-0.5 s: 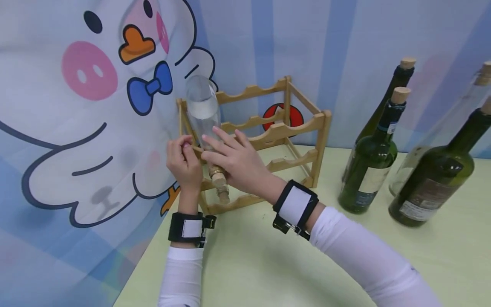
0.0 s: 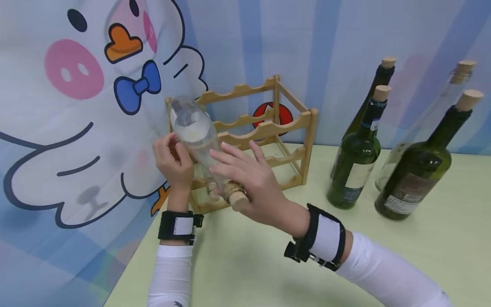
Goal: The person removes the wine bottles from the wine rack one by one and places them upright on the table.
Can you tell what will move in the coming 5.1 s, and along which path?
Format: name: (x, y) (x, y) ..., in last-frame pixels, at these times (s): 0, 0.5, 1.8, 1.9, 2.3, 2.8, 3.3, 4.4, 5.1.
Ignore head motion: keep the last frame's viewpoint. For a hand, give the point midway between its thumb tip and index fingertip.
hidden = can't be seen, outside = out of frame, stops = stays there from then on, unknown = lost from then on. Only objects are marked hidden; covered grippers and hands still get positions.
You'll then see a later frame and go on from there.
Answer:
clear corked bottle with white and gold label: (203, 148) (224, 180) (420, 192) (420, 191) (420, 187) (422, 177) (421, 169) (414, 174) (414, 174)
left hand: (183, 139) (211, 152) (393, 201) (395, 203) (398, 197) (403, 184) (401, 175) (215, 137) (188, 142)
right hand: (217, 176) (230, 226) (414, 150) (416, 151) (425, 142) (433, 127) (433, 120) (430, 124) (429, 127)

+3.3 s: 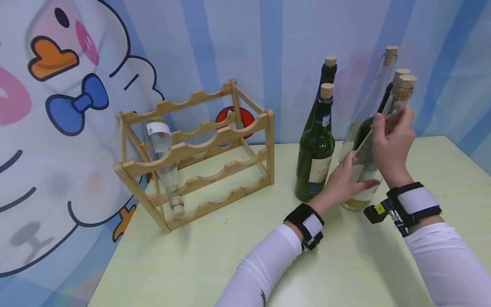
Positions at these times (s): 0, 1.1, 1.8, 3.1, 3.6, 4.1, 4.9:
clear corked bottle with white label: (165, 161) (165, 161) (165, 161) (165, 161) (166, 166) (170, 186) (186, 212)
left hand: (356, 163) (173, 148) (144, 157) (143, 158) (143, 158) (143, 158) (179, 200)
right hand: (373, 111) (371, 115) (371, 118) (177, 186) (180, 197) (179, 203) (199, 238)

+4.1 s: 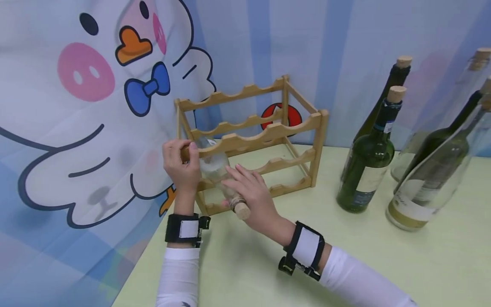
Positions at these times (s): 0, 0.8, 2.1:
clear corked bottle with white label: (219, 173) (233, 199) (394, 193)
left hand: (194, 144) (222, 188) (370, 201)
right hand: (221, 191) (240, 227) (384, 156)

